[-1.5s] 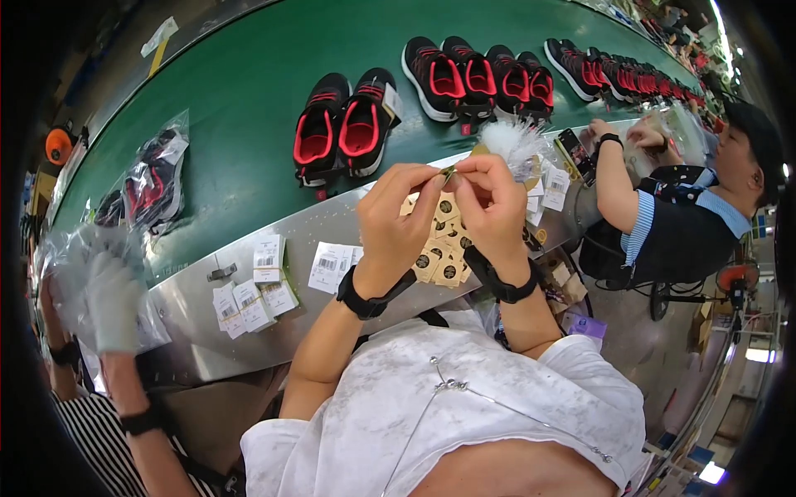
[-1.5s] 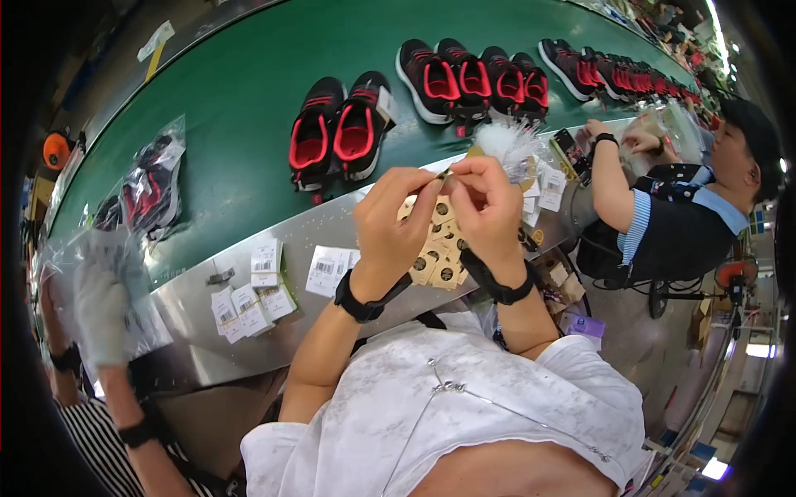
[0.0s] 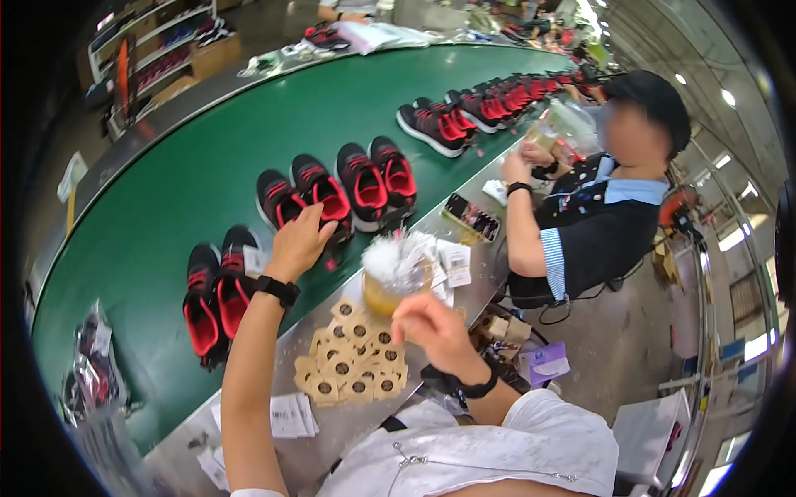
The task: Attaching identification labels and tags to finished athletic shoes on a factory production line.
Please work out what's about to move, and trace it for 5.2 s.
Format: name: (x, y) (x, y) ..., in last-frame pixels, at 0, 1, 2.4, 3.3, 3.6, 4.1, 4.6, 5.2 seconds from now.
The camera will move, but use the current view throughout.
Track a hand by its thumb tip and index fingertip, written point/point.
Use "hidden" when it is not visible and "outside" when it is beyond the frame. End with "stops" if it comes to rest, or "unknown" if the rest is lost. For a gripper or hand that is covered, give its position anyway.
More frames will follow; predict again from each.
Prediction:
pair of black and red sneakers: (305, 199) (265, 238) (220, 262) (189, 277) (168, 298) stops
bundle of hang tags with barcode label: hidden hidden hidden hidden (247, 251) (239, 256) (233, 261) (225, 269)
left hand: (336, 225)/(325, 206) (290, 276)/(277, 264) (237, 242)/(240, 237) (223, 243)/(225, 238) (217, 240)/(221, 232) (209, 237)/(212, 230) (210, 247)/(206, 235) (206, 260)/(200, 245)
right hand: (405, 318)/(400, 312) (337, 316)/(330, 311) (255, 231)/(255, 231) (243, 237)/(244, 223) (241, 238)/(243, 236) (221, 239)/(218, 243) (214, 242)/(212, 249) (208, 249)/(205, 256)

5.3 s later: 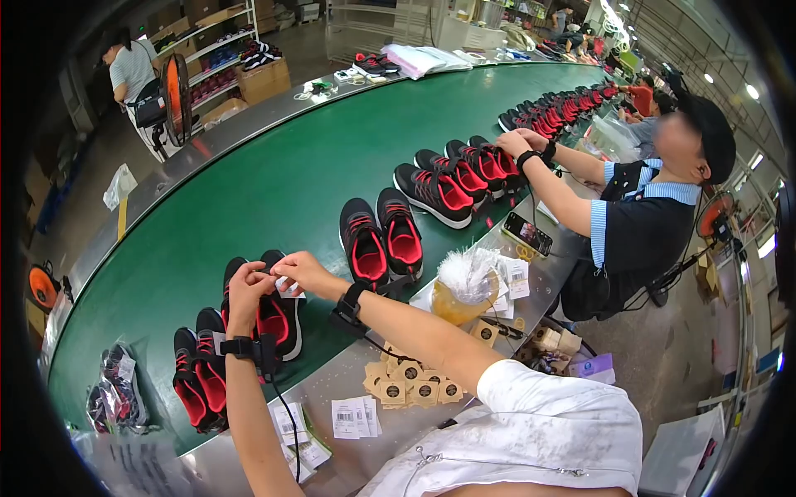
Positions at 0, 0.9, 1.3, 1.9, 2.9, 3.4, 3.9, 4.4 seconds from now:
bundle of hang tags with barcode label: (289, 287) (278, 299) (274, 304) (262, 308) (214, 354) stops
bundle of hang tags with barcode label: hidden hidden hidden hidden (316, 437) (324, 433) (365, 425) (411, 369)
left hand: (273, 278)/(265, 264) (262, 290)/(255, 277) (256, 294)/(249, 281) (244, 300)/(238, 284) (301, 401)/(285, 399) (316, 426)/(314, 425) (357, 423)/(353, 421) (414, 369)/(412, 360)
right hand: (275, 267)/(271, 274) (263, 281)/(259, 287) (257, 283)/(255, 290) (246, 293)/(249, 296) (398, 384)/(395, 382) (375, 413)/(377, 400) (373, 406)/(368, 404) (430, 281)/(434, 275)

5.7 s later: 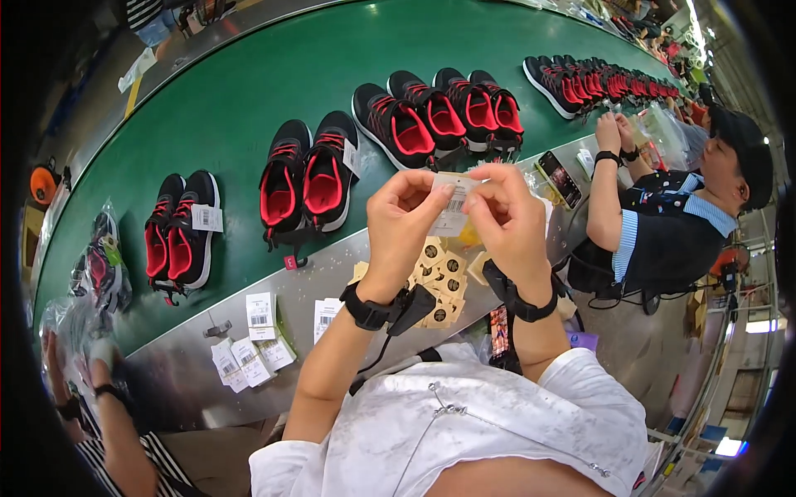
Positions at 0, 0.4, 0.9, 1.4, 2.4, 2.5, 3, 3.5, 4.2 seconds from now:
pair of black and red sneakers: (408, 118) (408, 118) (408, 118) (400, 121) (370, 158) (365, 160) (355, 164) (333, 171) (333, 171)
bundle of hang tags with barcode label: (453, 203) (472, 187) (489, 200) (555, 130) hidden hidden hidden (401, 119) (392, 127)
left hand: (448, 188)/(441, 182) (464, 198)/(455, 191) (489, 221)/(482, 203) (446, 150)/(434, 139) (394, 125)/(402, 124) (390, 125)/(397, 123) (387, 125)/(387, 123) (377, 103)/(381, 102) (372, 116)/(362, 104)
right hand: (472, 199)/(476, 174) (483, 198)/(488, 172) (502, 194)/(502, 181) (544, 100)/(532, 88) (413, 130)/(410, 123) (410, 127)/(405, 123) (397, 119)/(398, 113) (399, 107)/(394, 112) (379, 110)/(374, 114)

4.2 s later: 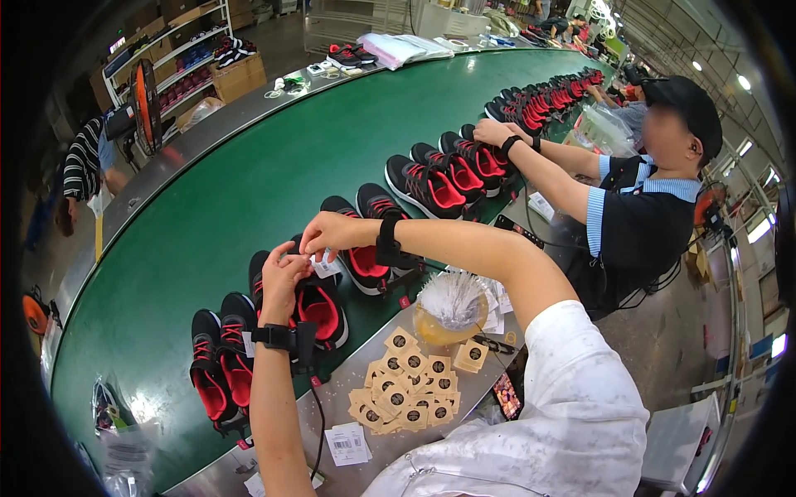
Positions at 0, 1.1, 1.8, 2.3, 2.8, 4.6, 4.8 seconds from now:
bundle of hang tags with barcode label: (325, 265) (248, 345) stops
bundle of hang tags with barcode label: hidden (311, 471) (317, 467) (320, 471) (355, 443) (443, 338) (430, 308)
left hand: (304, 257)/(293, 242) (281, 418)/(271, 422) (316, 456)/(301, 461) (316, 462)/(315, 459) (354, 431)/(348, 423) (437, 340)/(433, 329) (452, 349)/(457, 340)
right hand: (308, 251)/(305, 254) (499, 130)/(472, 151) (393, 438)/(395, 425) (391, 430)/(389, 423) (462, 336)/(457, 326) (460, 328)/(447, 316) (469, 321)/(460, 317)

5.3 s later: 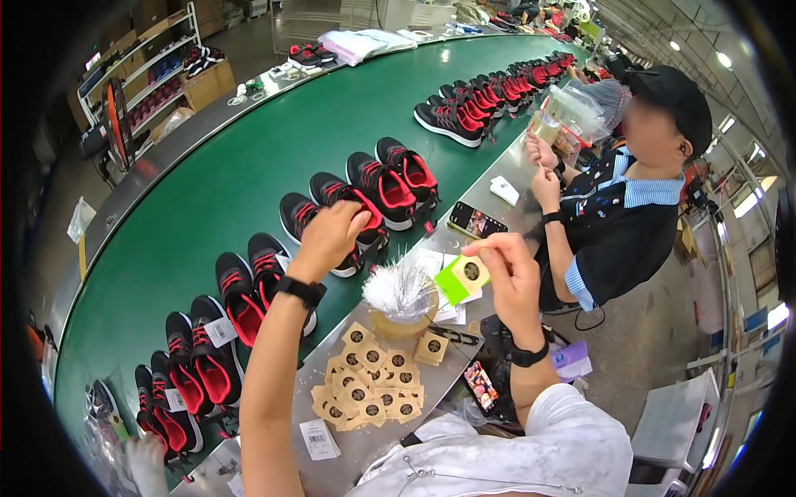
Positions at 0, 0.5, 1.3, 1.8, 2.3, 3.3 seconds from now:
pair of black and red sneakers: (330, 221) (322, 233) (311, 255) (304, 260) (300, 262) (279, 278)
bundle of hang tags with barcode label: (463, 277) (444, 209) hidden hidden hidden (320, 244)
left hand: (371, 221)/(365, 214) (351, 264)/(339, 260) (321, 221)/(322, 221) (313, 228)/(318, 223) (310, 229)/(311, 223) (294, 223)/(295, 218)
right hand: (484, 249)/(481, 245) (441, 172)/(434, 165) (342, 215)/(338, 214) (328, 222)/(326, 222) (319, 227)/(321, 222) (305, 216)/(302, 218)

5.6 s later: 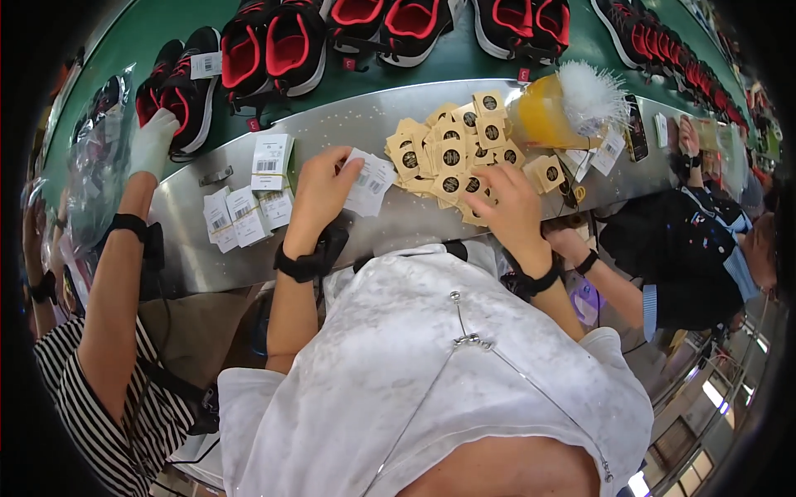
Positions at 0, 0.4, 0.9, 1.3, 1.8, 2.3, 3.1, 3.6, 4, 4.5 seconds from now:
pair of black and red sneakers: (628, 31) (628, 31) (628, 31) (628, 31) (628, 31) (628, 31) (628, 31) (628, 31) (628, 31) (576, 23)
bundle of hang tags with barcode label: (369, 178) (403, 182) (446, 184) (461, 164) (609, 127) (588, 92) (605, 111) (575, 69) (620, 49) hidden
left hand: (360, 164)/(355, 159) (398, 173)/(397, 173) (439, 183)/(439, 176) (449, 163)/(448, 155) (592, 154)/(596, 146) (574, 98)/(570, 92) (590, 119)/(594, 109) (577, 119)/(596, 114) (561, 74)/(578, 62) (503, 78)/(512, 67)
right hand: (479, 181)/(486, 174) (479, 187)/(481, 184) (467, 184)/(461, 181) (630, 128)/(630, 126) (653, 143)/(652, 135) (665, 150)/(667, 130) (606, 122)/(616, 96) (595, 110)/(598, 104) (633, 14)/(625, 9) (603, 42)/(617, 42)

